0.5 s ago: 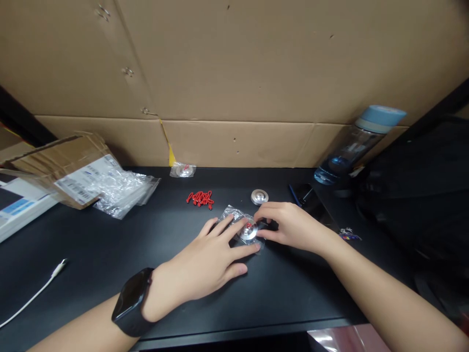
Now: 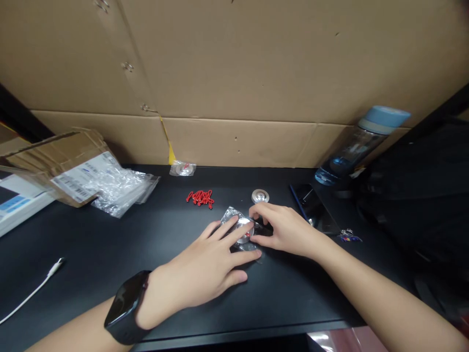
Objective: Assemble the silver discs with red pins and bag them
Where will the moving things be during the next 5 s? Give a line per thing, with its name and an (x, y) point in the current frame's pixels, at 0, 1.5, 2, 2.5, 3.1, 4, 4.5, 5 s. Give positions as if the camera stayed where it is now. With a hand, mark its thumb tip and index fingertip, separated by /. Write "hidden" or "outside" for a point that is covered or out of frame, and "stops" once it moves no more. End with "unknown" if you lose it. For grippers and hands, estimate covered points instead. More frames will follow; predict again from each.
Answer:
silver disc with red pin: (245, 232) (243, 223) (241, 211) (241, 209) (242, 213) (241, 223) (236, 204) (209, 176)
small clear plastic bag: (240, 229) (252, 238) (247, 222) (247, 225) (241, 209) (239, 223) (234, 205) (207, 175)
left hand: (244, 272)/(261, 255) (232, 241)/(241, 225) (231, 241)/(247, 225) (234, 229)/(240, 217) (231, 218)/(231, 220) (235, 230)/(239, 220) (227, 207)/(229, 205) (206, 173)/(205, 169)
right hand: (256, 237)/(253, 221) (250, 230)/(245, 216) (251, 218)/(248, 209) (260, 218)/(254, 214) (258, 212)/(259, 220) (255, 225)/(243, 220) (255, 212)/(250, 206) (264, 212)/(257, 202)

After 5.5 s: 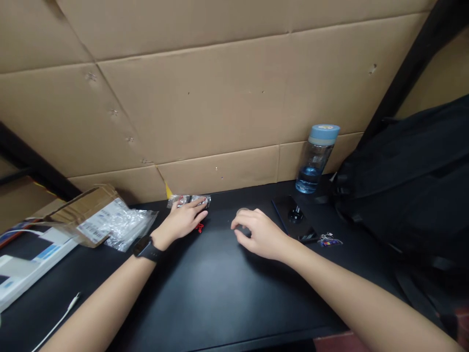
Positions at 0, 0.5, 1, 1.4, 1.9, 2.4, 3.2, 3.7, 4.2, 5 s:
silver disc: (239, 218) (242, 221) (241, 215) (240, 215) (241, 216) (234, 220) (220, 241) (217, 243) (216, 243) (218, 248)
small red pin: hidden hidden hidden hidden hidden (211, 241) (219, 241) (223, 245) stops
left hand: (205, 213)/(209, 205) (199, 205)/(203, 200) (196, 228)/(203, 226) (198, 237)/(202, 236) (199, 241)/(200, 242) (205, 241)/(204, 242) (209, 239)/(211, 241) (209, 240)/(213, 243) (208, 240)/(213, 244) (210, 244)/(211, 246)
right hand: (239, 232)/(235, 233) (244, 226)/(239, 225) (245, 221)/(240, 212) (247, 221)/(241, 215) (251, 223)/(244, 212) (239, 234)/(234, 219) (224, 259)/(219, 231) (221, 259)/(214, 231) (218, 258)/(211, 230) (223, 246)/(222, 250)

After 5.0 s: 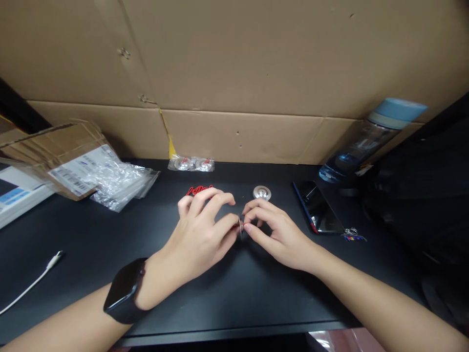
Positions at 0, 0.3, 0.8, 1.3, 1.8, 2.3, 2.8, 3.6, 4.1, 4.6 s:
silver disc: (262, 193) (262, 193) (262, 193) (261, 193) (259, 194) (259, 197) (228, 202) (227, 210) (227, 209) (227, 216)
small red pin: hidden hidden hidden (213, 194) (218, 195) (228, 209) (223, 205) (226, 205) (226, 206) (225, 212)
left hand: (232, 222)/(233, 224) (237, 244)/(249, 235) (235, 260)/(257, 240) (210, 196)/(213, 195) (214, 195)/(217, 198) (226, 211)/(230, 208) (222, 204)/(225, 203) (222, 205)/(225, 208) (222, 205)/(225, 207) (217, 204)/(222, 203)
right hand: (248, 227)/(246, 231) (254, 224)/(252, 228) (257, 218)/(259, 224) (261, 199)/(257, 185) (262, 200)/(259, 190) (262, 206)/(261, 188) (229, 212)/(232, 191) (224, 225)/(231, 203) (235, 206)/(231, 210) (237, 212)/(236, 217)

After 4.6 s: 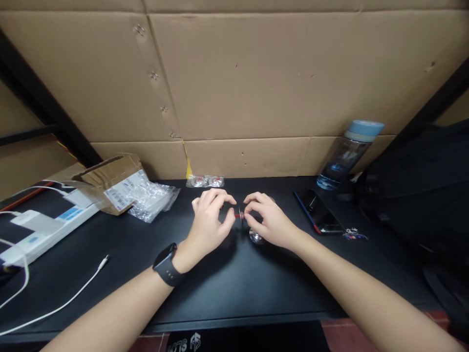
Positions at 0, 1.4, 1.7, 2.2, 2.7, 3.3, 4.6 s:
silver disc: (256, 236) (257, 235) (259, 234) (261, 232) (258, 228) (250, 210) (239, 224)
silver disc: (240, 216) (239, 224) (239, 227) (239, 226) (239, 224) (238, 210) (237, 224)
left hand: (231, 209)/(235, 207) (229, 225)/(241, 227) (235, 224)/(239, 228) (235, 222)/(237, 226) (233, 219)/(234, 222) (233, 208)/(233, 211) (235, 221)/(235, 224)
right hand: (247, 216)/(247, 220) (259, 234)/(253, 231) (264, 229)/(258, 234) (266, 228)/(263, 233) (263, 221)/(263, 226) (260, 208)/(260, 213) (245, 225)/(239, 219)

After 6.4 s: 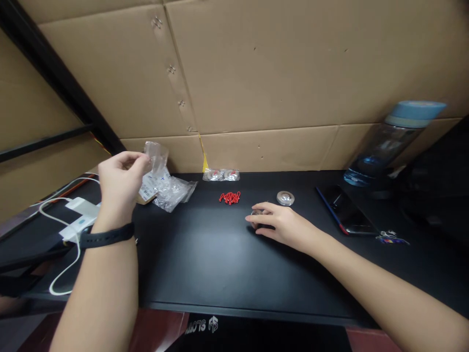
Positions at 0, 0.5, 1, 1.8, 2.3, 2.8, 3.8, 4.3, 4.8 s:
bunch of clear plastic bags: (156, 160) (164, 166) (170, 165) (179, 164) (172, 160) (177, 178) (174, 192) hidden hidden

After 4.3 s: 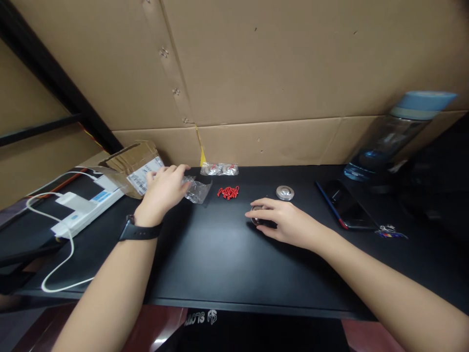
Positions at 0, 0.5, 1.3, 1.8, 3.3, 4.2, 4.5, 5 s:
silver disc: (256, 215) (257, 216) (257, 216) (279, 203) (283, 227) (269, 227) (267, 225) (262, 219)
small red pin: hidden hidden hidden (281, 200) hidden (274, 224) (268, 220) (266, 216)
small clear plastic bag: (197, 192) (198, 191) (204, 214) (260, 227) (261, 224) (261, 224) (260, 223) (254, 214)
left hand: (191, 181)/(190, 172) (187, 182)/(189, 173) (200, 212)/(204, 204) (247, 234)/(269, 231) (259, 252)/(279, 243) (259, 253)/(280, 245) (255, 252)/(277, 244) (256, 249)/(269, 237)
right hand: (260, 224)/(247, 219) (261, 225)/(247, 219) (262, 225)/(248, 219) (284, 213)/(268, 198) (285, 238)/(287, 232) (278, 229)/(279, 223) (266, 230)/(277, 219) (270, 223)/(276, 223)

